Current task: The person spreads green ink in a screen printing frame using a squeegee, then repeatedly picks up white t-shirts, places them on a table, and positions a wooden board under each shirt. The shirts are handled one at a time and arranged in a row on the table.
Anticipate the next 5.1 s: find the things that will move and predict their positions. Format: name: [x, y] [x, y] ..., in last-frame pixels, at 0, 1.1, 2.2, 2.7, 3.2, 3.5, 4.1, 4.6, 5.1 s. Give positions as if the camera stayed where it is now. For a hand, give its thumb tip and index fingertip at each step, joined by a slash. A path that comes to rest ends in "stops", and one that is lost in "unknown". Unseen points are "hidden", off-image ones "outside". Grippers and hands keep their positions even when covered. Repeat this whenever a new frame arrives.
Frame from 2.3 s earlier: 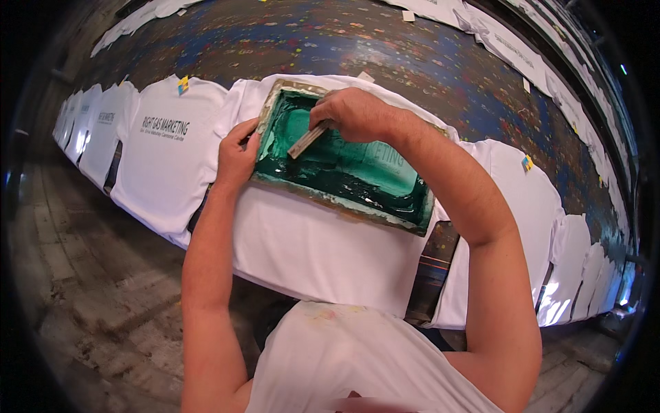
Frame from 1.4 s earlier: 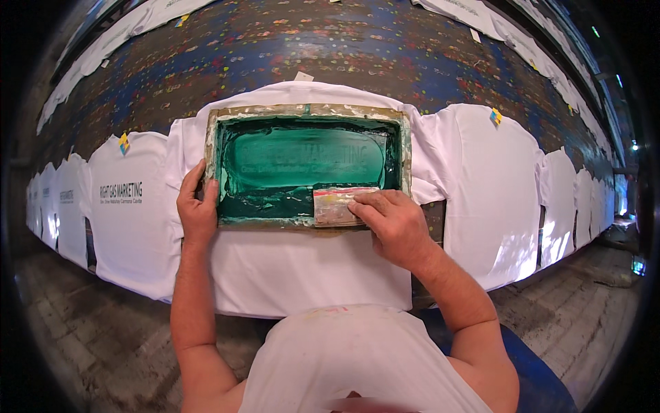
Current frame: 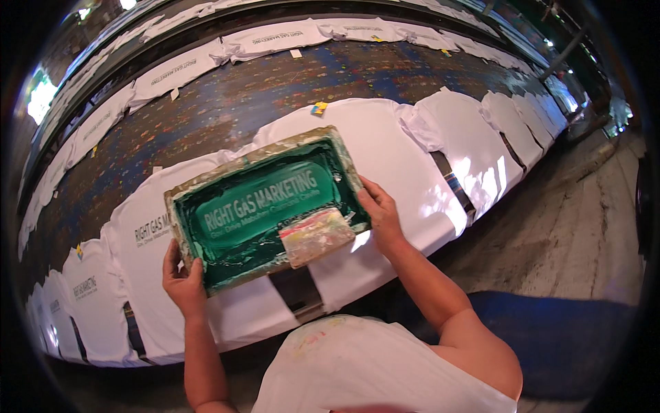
wooden screen printing frame with green ink: [268, 209] [351, 159] [348, 154] [349, 154] [341, 162] [331, 166] [349, 157] stops
left hand: [196, 261]/[173, 241] [295, 197]/[274, 181] [303, 191]/[285, 174] [301, 194]/[283, 176] [283, 199]/[264, 181] [276, 199]/[258, 181] [293, 193]/[273, 176] stops
right hand: [359, 190]/[355, 178] [420, 148]/[413, 144] [425, 145]/[417, 140] [427, 146]/[423, 132] [438, 131]/[439, 121] [434, 142]/[433, 131] [416, 149]/[411, 141] stops

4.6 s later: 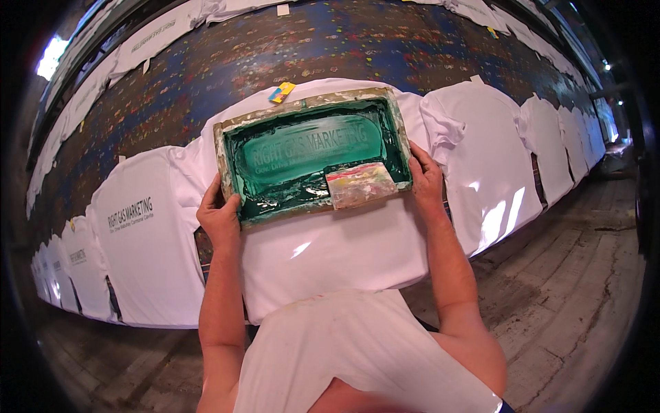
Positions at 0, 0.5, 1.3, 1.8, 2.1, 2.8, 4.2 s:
ink-stained squeegee: [361, 186] [361, 186] [310, 172] [269, 155] [292, 199] [340, 182] [269, 143]
right hand: [410, 159]/[409, 142] [409, 157]/[408, 142] [341, 168]/[324, 159] [298, 151]/[275, 144] [321, 192]/[301, 186] [370, 175]/[353, 170] [299, 137]/[281, 131]

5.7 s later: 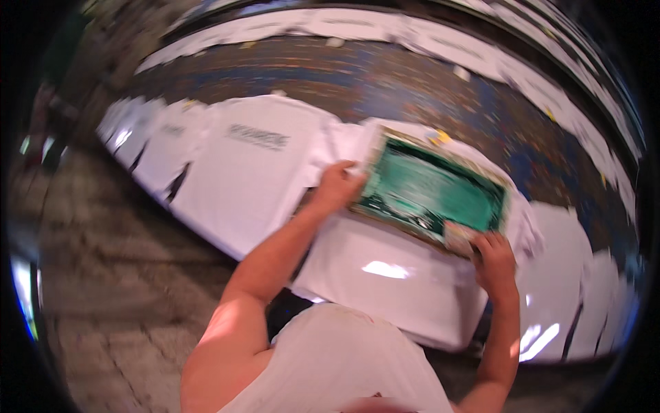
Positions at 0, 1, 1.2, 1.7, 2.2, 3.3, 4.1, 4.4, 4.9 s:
left hand: [365, 178]/[355, 165] [223, 211]/[218, 208] [121, 226]/[123, 229] [59, 238]/[67, 246] [71, 181]/[71, 195] [132, 216]/[144, 219] [119, 191]/[126, 192] [117, 190]/[125, 188] [110, 177]/[113, 176]
right hand: [477, 253]/[477, 243] [295, 260]/[288, 254] [275, 261]/[267, 254] [256, 241]/[249, 233] [200, 209]/[191, 200] [197, 191]/[191, 188] [161, 177]/[158, 174] [162, 165]/[159, 164] [142, 157]/[137, 155]

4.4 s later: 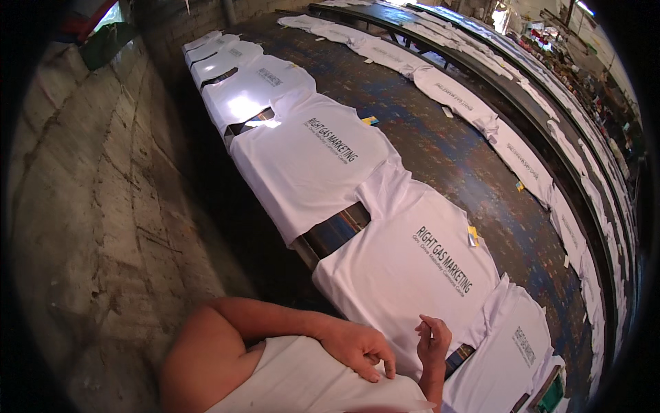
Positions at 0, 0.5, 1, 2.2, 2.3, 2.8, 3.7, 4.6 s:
left hand: [372, 381]/[387, 377] [284, 282]/[302, 291] [239, 221]/[259, 225] [198, 113]/[206, 109] [197, 91]/[199, 88] [180, 117]/[181, 119] [188, 90]/[188, 91] [196, 80]/[199, 81]
right hand: [422, 323]/[421, 321] [360, 258]/[349, 245] [308, 211]/[297, 202] [263, 124]/[261, 121] [257, 114]/[255, 111] [208, 91]/[204, 90] [221, 67]/[221, 65] [195, 59]/[195, 56]

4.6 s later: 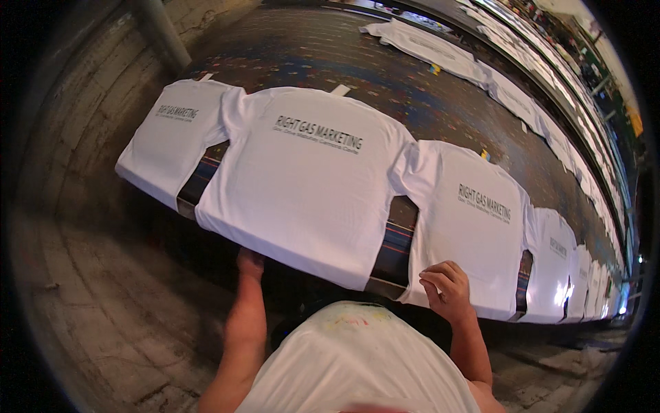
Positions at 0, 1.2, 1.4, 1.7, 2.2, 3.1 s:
white printed t-shirt: [304, 181] [309, 172] [308, 177] [309, 178] [314, 176] [320, 177]
left hand: [248, 240]/[252, 234] [257, 200]/[282, 199] [242, 236]/[266, 229] [203, 243]/[209, 246] [262, 95]/[264, 92] [275, 89]/[273, 93]
right hand: [424, 280]/[425, 278] [256, 272]/[254, 252] [267, 261]/[279, 240] [317, 297]/[322, 297] [405, 141]/[412, 136] [409, 146]/[412, 140]

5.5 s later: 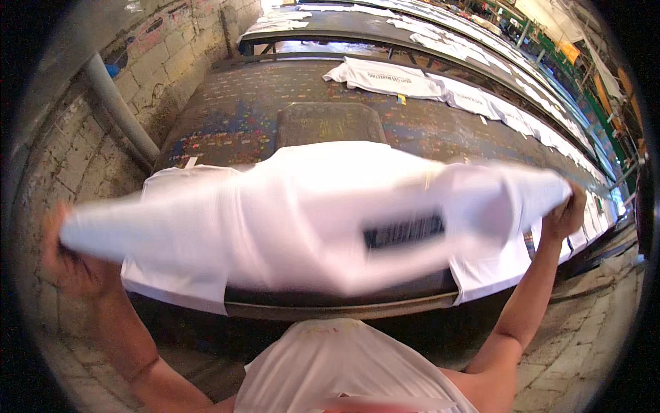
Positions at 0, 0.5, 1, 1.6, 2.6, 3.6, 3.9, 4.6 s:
white printed t-shirt: [330, 217] [331, 270] [335, 244] [308, 242] stops
white printed t-shirt: [177, 271] [177, 271] [177, 271] [177, 271] [179, 250] [164, 264] [167, 246] [178, 238]
left hand: [74, 222]/[67, 203] [183, 269]/[182, 262] [239, 205]/[239, 191] [133, 295]/[128, 293] [170, 322]/[174, 320] [138, 341]/[140, 331] [140, 321]/[138, 319] [171, 187]/[175, 177]
right hand: [565, 188]/[569, 181] [499, 251]/[503, 247] [427, 208]/[428, 200] [353, 241]/[343, 236] [245, 301]/[229, 293] [247, 301]/[232, 297] [235, 251]/[233, 245] [221, 200]/[222, 196]

